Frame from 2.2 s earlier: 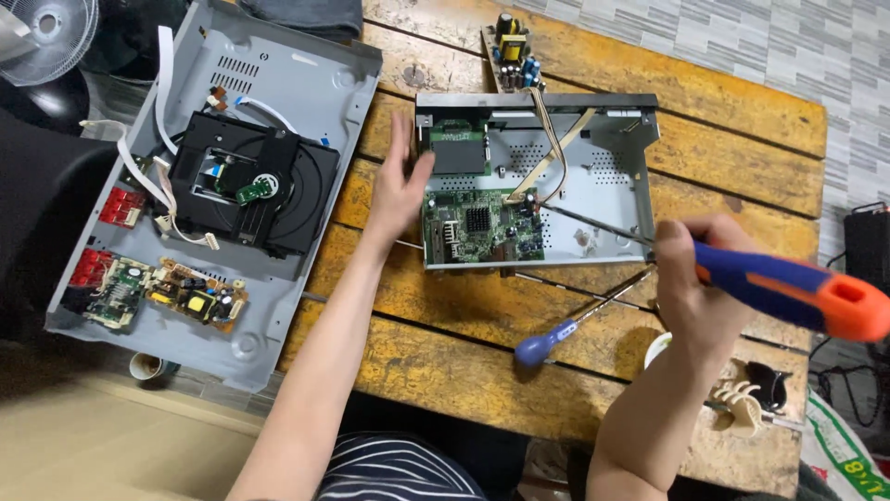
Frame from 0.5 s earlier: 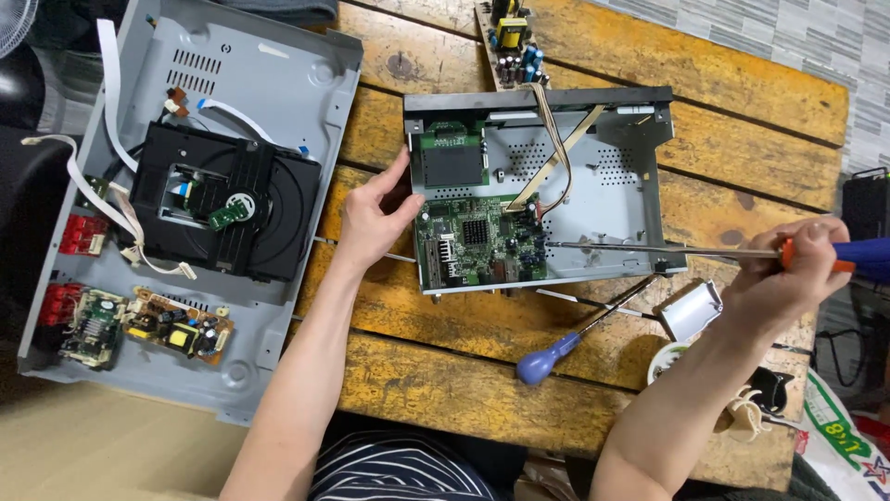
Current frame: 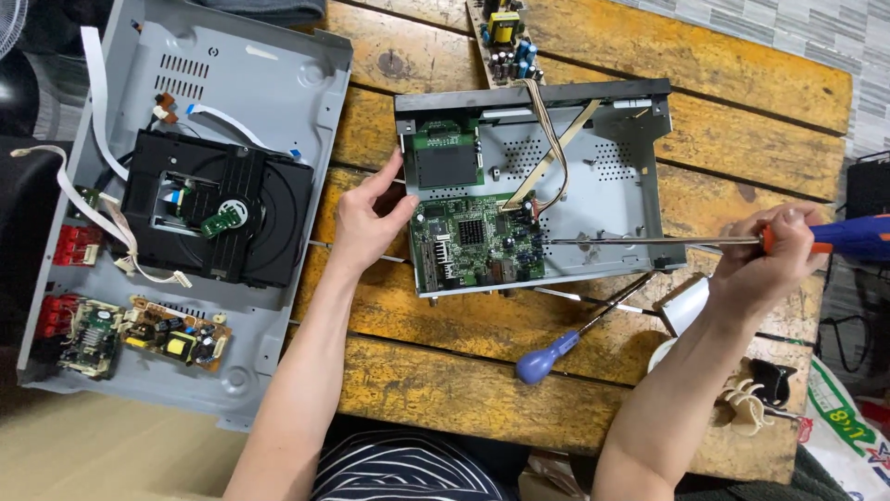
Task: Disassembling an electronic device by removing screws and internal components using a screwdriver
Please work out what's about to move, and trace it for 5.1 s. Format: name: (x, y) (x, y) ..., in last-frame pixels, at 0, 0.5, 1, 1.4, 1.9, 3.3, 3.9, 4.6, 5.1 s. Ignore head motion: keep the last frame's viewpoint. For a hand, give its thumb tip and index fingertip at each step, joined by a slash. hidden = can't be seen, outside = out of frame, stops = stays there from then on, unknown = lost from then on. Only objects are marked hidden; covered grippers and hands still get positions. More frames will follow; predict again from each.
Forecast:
long screwdriver with blue and orange handle: (832, 238) (838, 242) (814, 268) (834, 270) (841, 299) (825, 265) (831, 276) (829, 280) (759, 316)
right hand: (785, 217)/(783, 212) (782, 225)/(781, 235) (817, 248)/(813, 251) (784, 248)/(784, 257) (785, 274)/(787, 279) (806, 243)/(751, 255) (796, 266)/(768, 262) (793, 267)/(772, 255) (717, 299)/(700, 295)

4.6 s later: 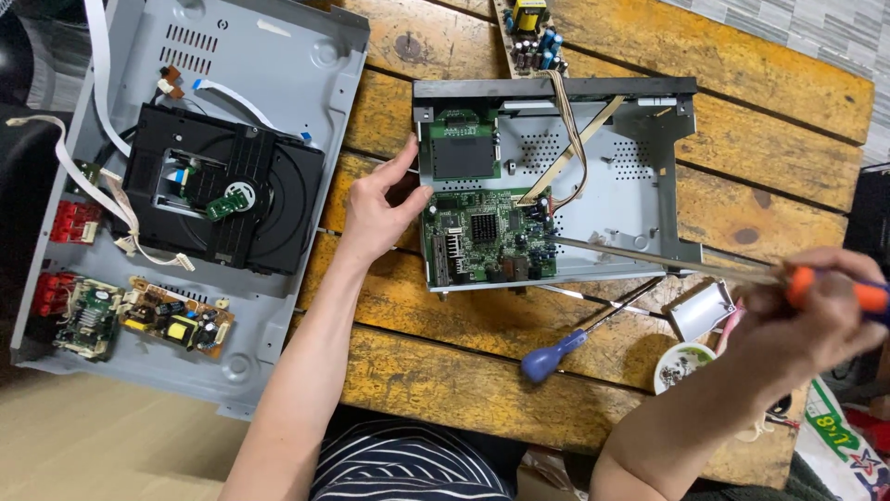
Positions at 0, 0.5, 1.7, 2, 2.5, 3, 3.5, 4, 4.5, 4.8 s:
long screwdriver with blue and orange handle: (862, 296) (795, 331) (705, 293) (738, 335) (650, 354) (633, 328) (704, 339) (655, 251) (708, 182) (626, 39)
right hand: (825, 280)/(803, 267) (752, 310)/(731, 305) (653, 276)/(643, 268) (694, 323)/(682, 304) (574, 334)/(592, 325) (534, 316)/(556, 295) (624, 323)/(646, 291) (546, 247)/(558, 221) (617, 188)/(616, 174) (556, 85)/(549, 95)

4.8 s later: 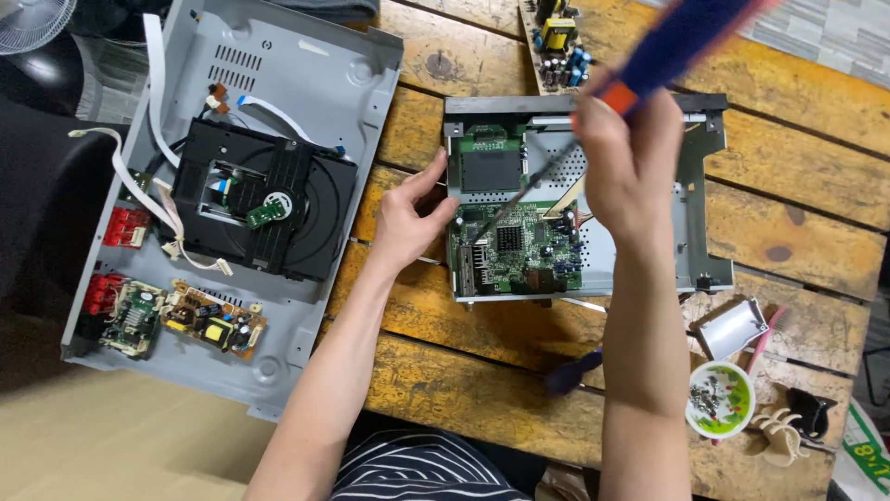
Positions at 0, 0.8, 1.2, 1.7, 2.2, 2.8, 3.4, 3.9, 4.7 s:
long screwdriver with blue and orange handle: (654, 61) (613, 39) (816, 184) (808, 219) (735, 353) (682, 373) (712, 353) (655, 390) (630, 428)
small grey metal chassis with green circuit boards: (574, 198) (572, 198) (578, 195) (575, 196) (565, 207) (579, 230) (583, 230) (579, 232) (576, 232)
left hand: (454, 201)/(443, 154) (454, 203)/(442, 154) (454, 206)/(438, 155) (446, 182)/(429, 142) (438, 126)/(446, 110) (424, 156)/(428, 177) (438, 160)/(458, 167) (431, 169)/(464, 163) (425, 169)/(458, 164)
right hand: (584, 105)/(576, 114) (540, 100)/(556, 84) (789, 169)/(778, 178) (754, 206)/(775, 188) (695, 292)/(706, 286) (613, 323)/(625, 307) (656, 283)/(645, 287) (591, 349)/(603, 315) (567, 377)/(568, 360)

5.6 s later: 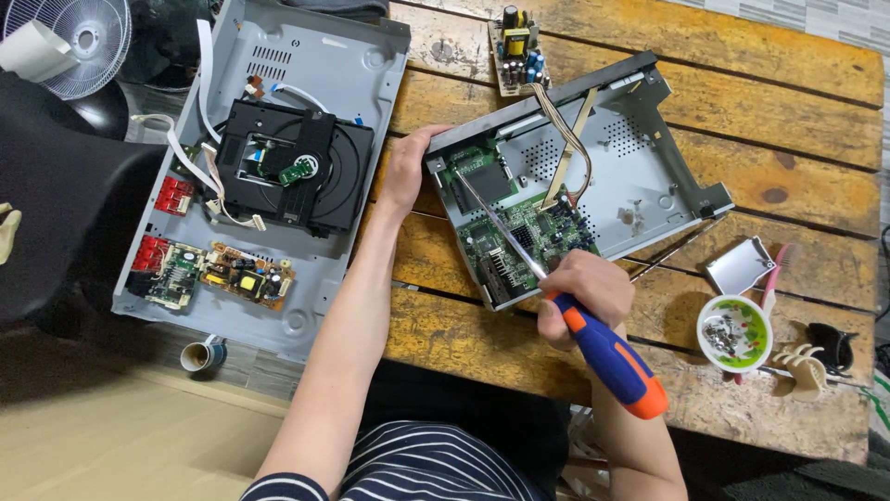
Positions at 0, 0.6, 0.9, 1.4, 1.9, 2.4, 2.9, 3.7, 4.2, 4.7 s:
long screwdriver with blue and orange handle: (597, 342) (632, 341) (632, 332) (720, 329) (716, 325) (812, 61) (698, 95) (731, 147) (735, 175) (814, 226)
left hand: (426, 133)/(456, 128) (428, 134)/(456, 128) (426, 132)/(454, 129) (439, 134)/(457, 129) (443, 141)/(453, 134) (424, 125)/(456, 137) (423, 124)/(454, 139) (427, 127)/(458, 137) (429, 128)/(456, 137) (466, 162)/(441, 116)
right hand: (534, 303)/(536, 290) (568, 291)/(565, 284) (575, 285)/(569, 280) (652, 280)/(641, 288) (642, 273)/(635, 286) (713, 29)/(710, 62) (614, 69)/(611, 81) (652, 118)/(633, 128) (657, 138)/(650, 149) (759, 180)/(746, 198)

